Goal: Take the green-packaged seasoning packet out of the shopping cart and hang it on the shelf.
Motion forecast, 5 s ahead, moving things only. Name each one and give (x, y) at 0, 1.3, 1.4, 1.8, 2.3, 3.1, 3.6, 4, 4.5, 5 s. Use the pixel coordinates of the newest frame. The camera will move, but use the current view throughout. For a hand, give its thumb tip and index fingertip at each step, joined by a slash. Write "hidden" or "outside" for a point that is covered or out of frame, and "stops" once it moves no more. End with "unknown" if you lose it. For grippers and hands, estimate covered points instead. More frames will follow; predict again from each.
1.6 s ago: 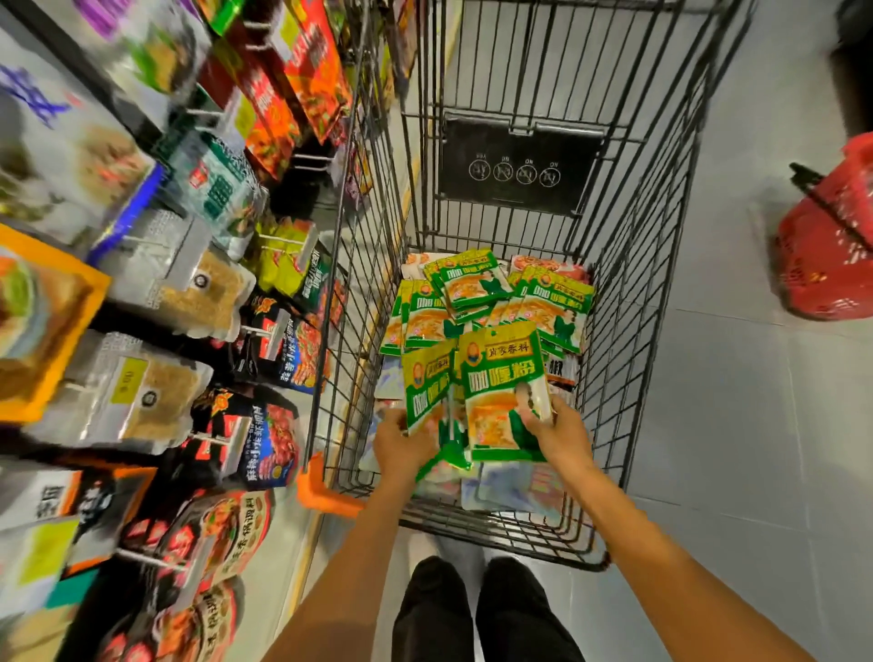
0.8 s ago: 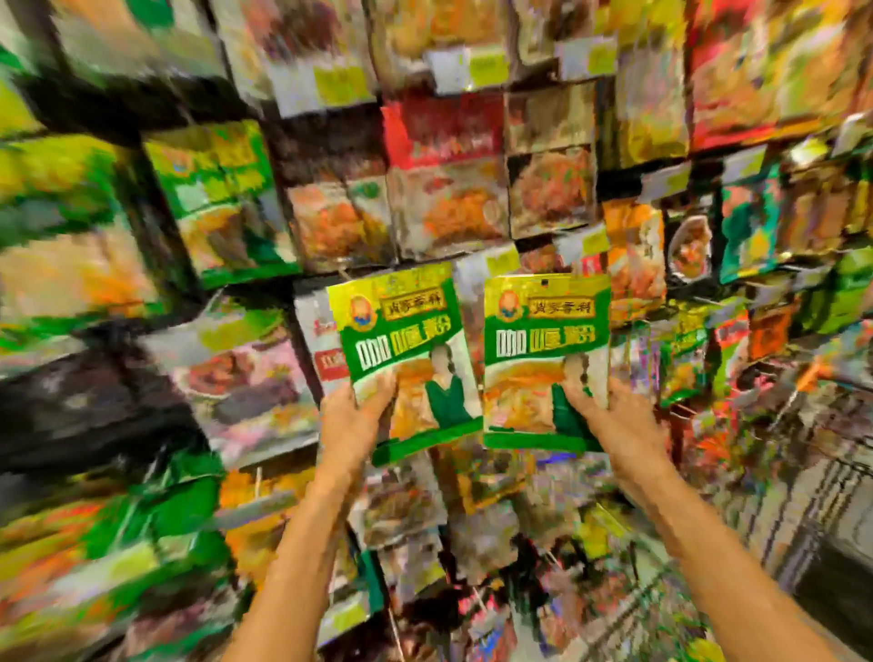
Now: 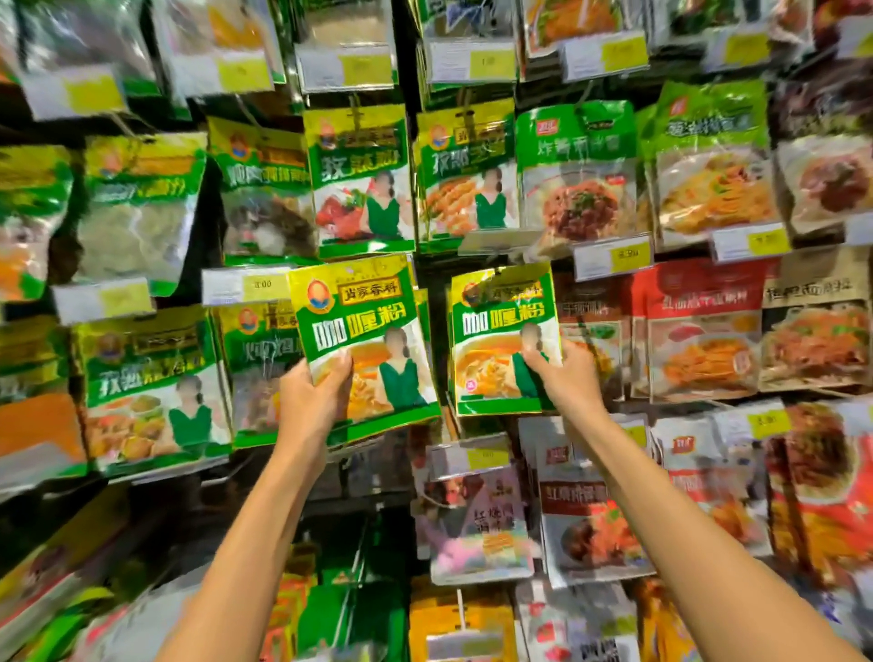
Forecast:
green and yellow curry powder packet: (505, 340) (494, 341) (494, 339) (526, 336) hidden hidden hidden hidden hidden hidden
green and yellow curry powder packet: (364, 347) (395, 342) (398, 343) (461, 352) (516, 353) (504, 346) (493, 340) stops
left hand: (345, 349)/(348, 350) (380, 345)/(381, 343) (383, 346)/(386, 346) (445, 355)/(449, 355) (400, 276)/(387, 254) (392, 276)/(378, 252) (391, 279)/(380, 251) (409, 307)/(409, 279) outside outside
right hand: (523, 346)/(527, 351) (513, 350)/(524, 361) (513, 351)/(525, 360) (512, 339)/(506, 343) (530, 345)/(528, 352) (518, 337)/(526, 339) (509, 329)/(522, 343) (548, 352)/(552, 348) outside unknown

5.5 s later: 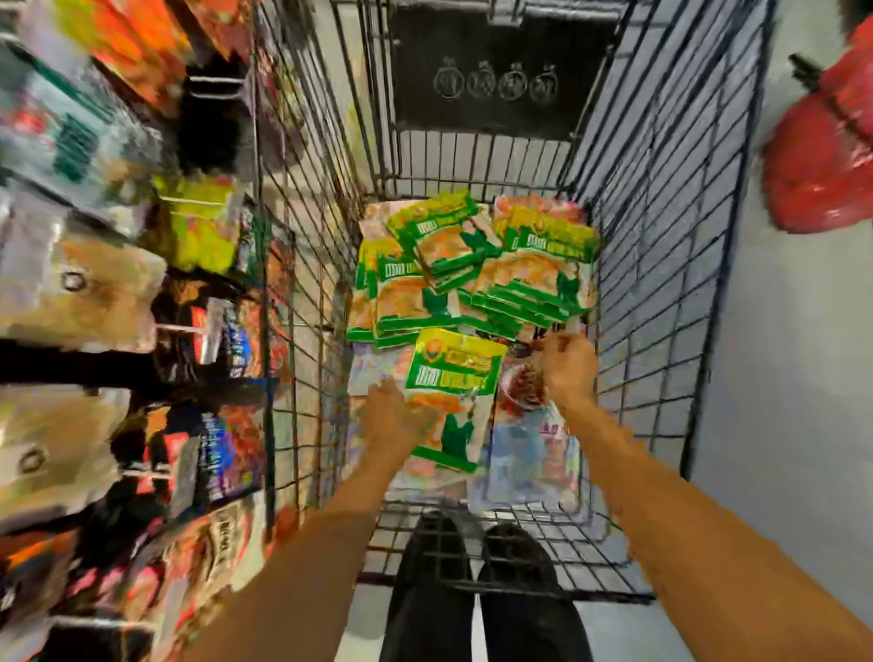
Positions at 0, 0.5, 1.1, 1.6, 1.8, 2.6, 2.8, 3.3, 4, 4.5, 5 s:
green and yellow curry powder packet: (543, 259) (547, 258) (540, 315) (538, 319) (546, 322) hidden hidden hidden hidden hidden hidden
green and yellow curry powder packet: (449, 399) (438, 334) (433, 291) (433, 296) (434, 295) hidden hidden hidden hidden hidden hidden
left hand: (438, 406)/(389, 381) (434, 349)/(427, 333) (436, 303)/(423, 292) stops
right hand: (550, 335)/(546, 348) (575, 286)/(575, 304) (536, 382)/(534, 386) (534, 325)/(550, 341) (534, 334)/(545, 332) unknown

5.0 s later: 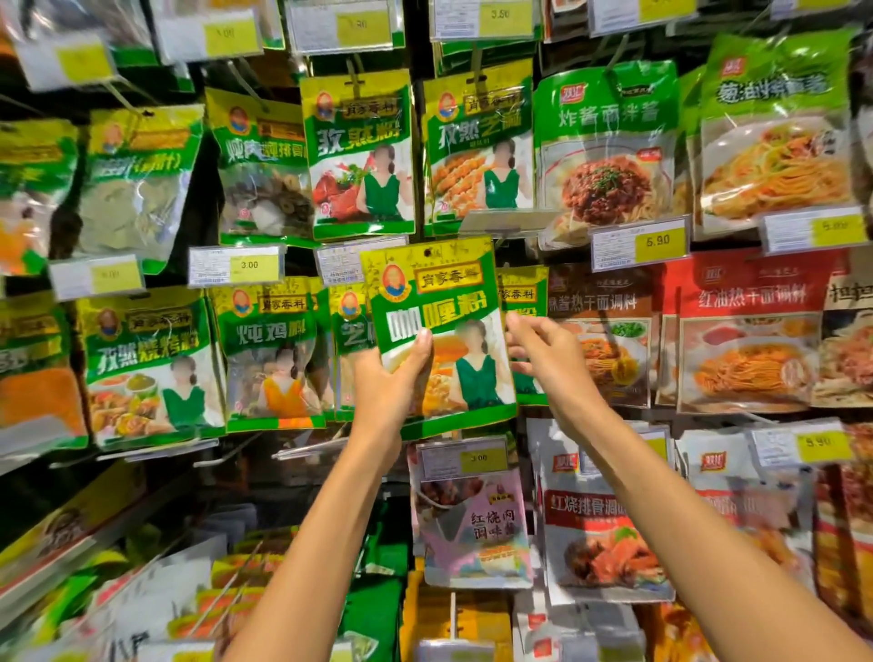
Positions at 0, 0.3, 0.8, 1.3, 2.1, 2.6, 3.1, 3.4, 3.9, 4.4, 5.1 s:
green and yellow curry powder packet: (441, 336) (493, 350) (514, 337) (502, 334) (501, 335) hidden hidden hidden hidden hidden hidden
left hand: (429, 329)/(430, 332) (458, 318)/(462, 335) (387, 257)/(374, 229) (384, 260)/(371, 231) (504, 361)/(502, 340) outside outside outside outside outside outside
right hand: (505, 315)/(500, 323) (510, 325)/(509, 344) (531, 311)/(534, 330) (522, 314)/(528, 333) (644, 387)/(631, 398) outside unknown

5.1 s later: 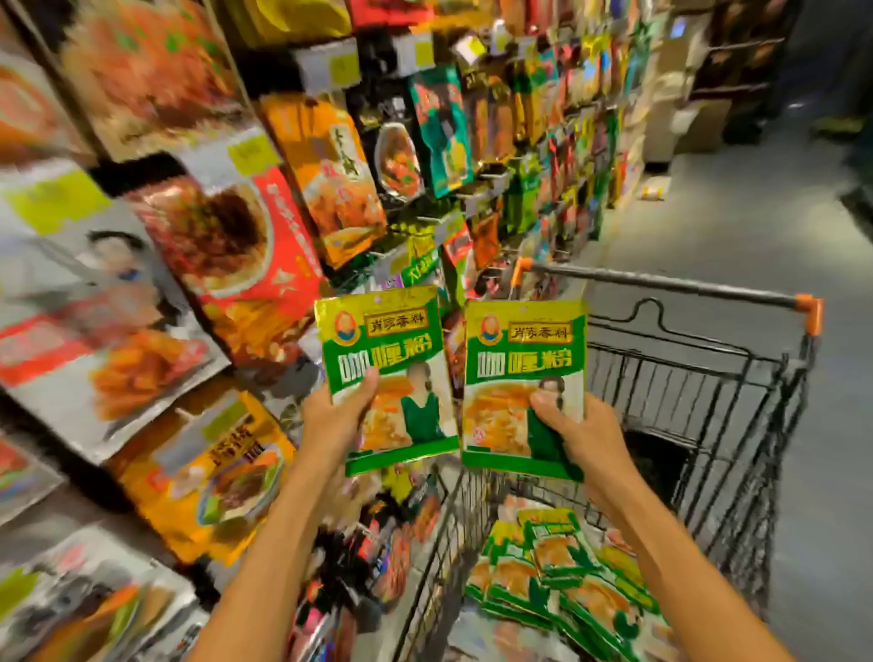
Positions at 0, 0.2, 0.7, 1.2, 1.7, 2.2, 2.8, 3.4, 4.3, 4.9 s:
green and yellow curry powder packet: (524, 389) (390, 319) outside hidden hidden hidden hidden hidden hidden hidden
green and yellow curry powder packet: (387, 379) (156, 354) hidden hidden hidden hidden hidden hidden hidden hidden
left hand: (373, 365)/(372, 367) (137, 348)/(141, 346) unknown
right hand: (530, 396)/(537, 415) (397, 326)/(402, 337) outside unknown

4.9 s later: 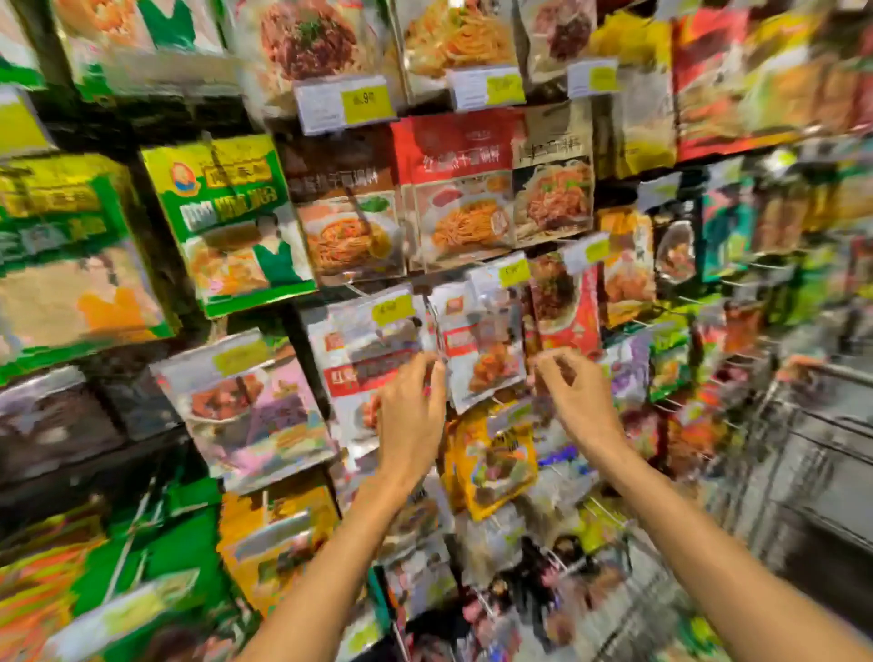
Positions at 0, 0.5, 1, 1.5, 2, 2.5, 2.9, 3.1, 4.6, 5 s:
green and yellow curry powder packet: hidden hidden outside outside outside outside (745, 412) (626, 325) (259, 228) (255, 227)
green and yellow curry powder packet: hidden hidden outside outside outside (767, 536) (629, 362) (514, 282) outside (12, 221)
left hand: (441, 363)/(446, 369) (723, 567)/(718, 582) (751, 650)/(751, 660) outside/(738, 652) outside/(753, 640) (750, 525)/(746, 525) (599, 357)/(605, 356) (485, 283)/(488, 285) (5, 220)/(5, 233) (12, 218)/(14, 224)
right hand: (539, 356)/(529, 376) outside outside outside outside outside (762, 411)/(768, 420) (642, 329)/(647, 337) (275, 209)/(276, 229) (264, 222)/(272, 223)

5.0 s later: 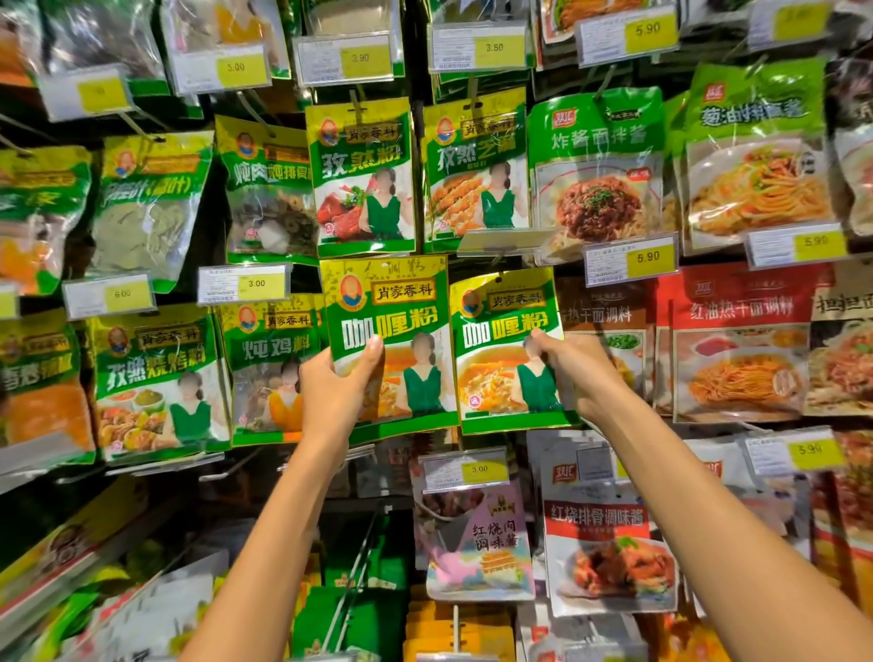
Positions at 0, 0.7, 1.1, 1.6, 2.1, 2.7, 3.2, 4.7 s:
green and yellow curry powder packet: (390, 345) (411, 356) (490, 369) (512, 352) (505, 351) (498, 349) (504, 355) hidden
left hand: (379, 336)/(377, 340) (398, 347)/(397, 348) (463, 347)/(467, 371) (384, 275)/(371, 249) (385, 278)/(371, 250) (380, 285)/(370, 249) (666, 546)/(677, 557) outside
right hand: (524, 350)/(533, 353) (543, 348)/(552, 359) (510, 351)/(506, 368) (531, 339)/(538, 354) (528, 335)/(534, 361) (528, 344)/(532, 346) (832, 584)/(805, 592) unknown

